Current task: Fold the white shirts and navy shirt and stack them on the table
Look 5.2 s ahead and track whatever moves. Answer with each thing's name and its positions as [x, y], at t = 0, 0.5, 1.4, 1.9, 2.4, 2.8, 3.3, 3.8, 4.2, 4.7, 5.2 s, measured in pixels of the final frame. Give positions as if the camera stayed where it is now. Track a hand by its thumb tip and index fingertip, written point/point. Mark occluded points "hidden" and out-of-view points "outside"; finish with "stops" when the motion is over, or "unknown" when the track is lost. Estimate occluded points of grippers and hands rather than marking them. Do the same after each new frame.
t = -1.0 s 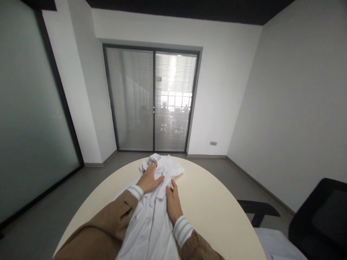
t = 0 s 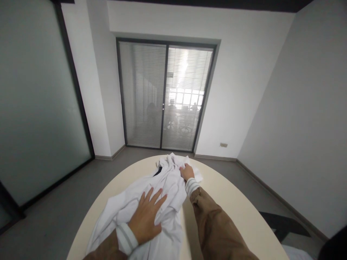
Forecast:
white button-up shirt: [163, 195] [164, 196] [147, 186] [149, 186] [150, 178] [142, 183] stops
white button-up shirt: [108, 220] [105, 246] [91, 215] [86, 224] [106, 230] outside stops
left hand: [158, 228]/[167, 197] [150, 220]/[140, 189] [126, 195]/[128, 180] [143, 204]/[147, 173] [145, 177]/[150, 169] [172, 197]/[176, 181] [184, 215]/[185, 202] [183, 215]/[185, 203] [183, 216]/[184, 203] [184, 216]/[184, 201] [170, 191]/[171, 180]
right hand: [181, 165]/[183, 163] [188, 183]/[186, 173] [177, 184]/[168, 170] [195, 196]/[189, 180] [201, 205]/[196, 198] [198, 206]/[195, 198] [194, 211]/[194, 196] unknown

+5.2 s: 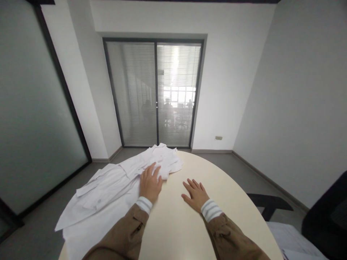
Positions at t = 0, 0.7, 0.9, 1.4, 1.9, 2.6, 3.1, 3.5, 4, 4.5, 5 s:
white button-up shirt: [133, 174] [137, 173] [148, 175] [161, 182] [165, 195] [180, 203] [179, 210] [182, 215] [183, 214] [180, 213] [178, 213]
left hand: [158, 178]/[159, 168] [153, 168]/[153, 169] [167, 179]/[167, 182] [171, 209]/[169, 187] [198, 241]/[198, 222] [195, 253]/[198, 240] [170, 195]/[170, 181] [178, 208]/[177, 208] [164, 200]/[163, 200] [174, 182]/[170, 173] [172, 176]/[170, 181]
right hand: [183, 195]/[184, 183] [183, 195]/[184, 183] [182, 193]/[182, 183] [200, 176]/[199, 174] [197, 178]/[202, 169] [200, 179]/[204, 170] [191, 181]/[191, 176] [194, 184]/[195, 178] [193, 183]/[191, 177] [192, 181]/[196, 183] [188, 182]/[190, 176]

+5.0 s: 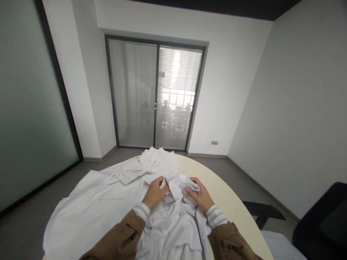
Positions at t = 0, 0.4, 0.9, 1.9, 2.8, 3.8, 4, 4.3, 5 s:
white button-up shirt: [175, 222] [172, 224] [171, 224] [177, 214] [188, 225] [175, 213] [176, 210] [176, 209] [172, 215]
white button-up shirt: [95, 206] [95, 206] [95, 206] [95, 206] [95, 206] [98, 198] [104, 193] stops
left hand: [170, 182]/[167, 187] [167, 176]/[167, 182] [164, 171]/[162, 183] [170, 210]/[170, 197] [165, 218]/[164, 200] [151, 180]/[150, 173] [152, 176]/[150, 169] [154, 179]/[151, 172] [148, 192]/[152, 189]
right hand: [186, 190]/[188, 183] [180, 189]/[181, 176] [176, 197]/[181, 171] [186, 167]/[187, 158] [200, 198]/[196, 190] [178, 190]/[182, 180] [178, 187]/[182, 178] [178, 185]/[182, 176] [172, 183]/[174, 181]

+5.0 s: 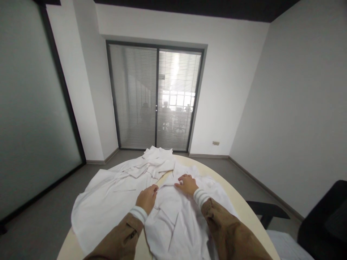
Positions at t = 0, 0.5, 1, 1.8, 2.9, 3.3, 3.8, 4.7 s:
white button-up shirt: [179, 215] [172, 208] [183, 213] [186, 224] [185, 229] [185, 226] [188, 229] [192, 236]
left hand: [154, 193]/[157, 190] [152, 189]/[154, 185] [154, 191]/[156, 187] [156, 215]/[162, 204] [154, 201]/[158, 196] [158, 208]/[160, 199] [167, 233]/[182, 220] [170, 229]/[164, 235]
right hand: [177, 184]/[179, 182] [162, 172]/[162, 162] [193, 188]/[196, 180] [197, 200]/[197, 194] outside [180, 241]/[170, 239] [200, 211]/[192, 197] [211, 203]/[213, 204]

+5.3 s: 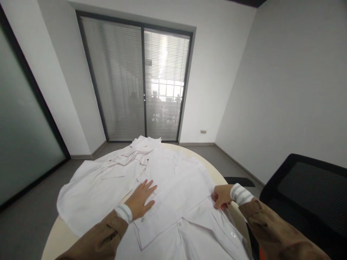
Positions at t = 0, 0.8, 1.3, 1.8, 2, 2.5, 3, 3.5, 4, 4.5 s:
white button-up shirt: [178, 206] [178, 204] [172, 202] [171, 201] [170, 200] [172, 199] [170, 196] [165, 193] [171, 192] [177, 195]
left hand: [151, 201]/[156, 188] [151, 191]/[151, 183] [151, 196]/[151, 184] [147, 189]/[146, 180] [146, 180]/[144, 174] [153, 178]/[152, 170] [152, 180]/[153, 172] [148, 190]/[150, 184] [160, 193]/[162, 178] [162, 219]/[165, 201]
right hand: [218, 209]/[221, 207] [209, 204]/[214, 198] [172, 186]/[171, 176] [163, 179]/[164, 170] [163, 182]/[163, 172] [163, 182]/[164, 171] [158, 171]/[157, 163] [150, 158]/[159, 156] [163, 157]/[165, 155] [164, 166]/[168, 160]

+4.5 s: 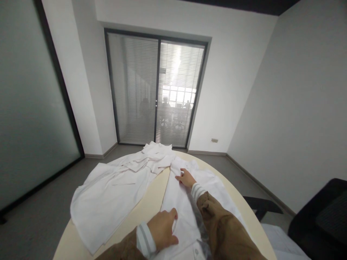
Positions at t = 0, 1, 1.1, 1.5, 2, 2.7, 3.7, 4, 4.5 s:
white button-up shirt: [190, 213] [193, 218] [193, 219] [193, 220] [193, 220] [192, 220] [192, 219] [194, 217] [196, 216]
left hand: [175, 244]/[178, 220] outside outside outside/[189, 253] [185, 258]/[187, 227] outside outside/[201, 256] outside/[191, 229] [180, 244]/[187, 215]

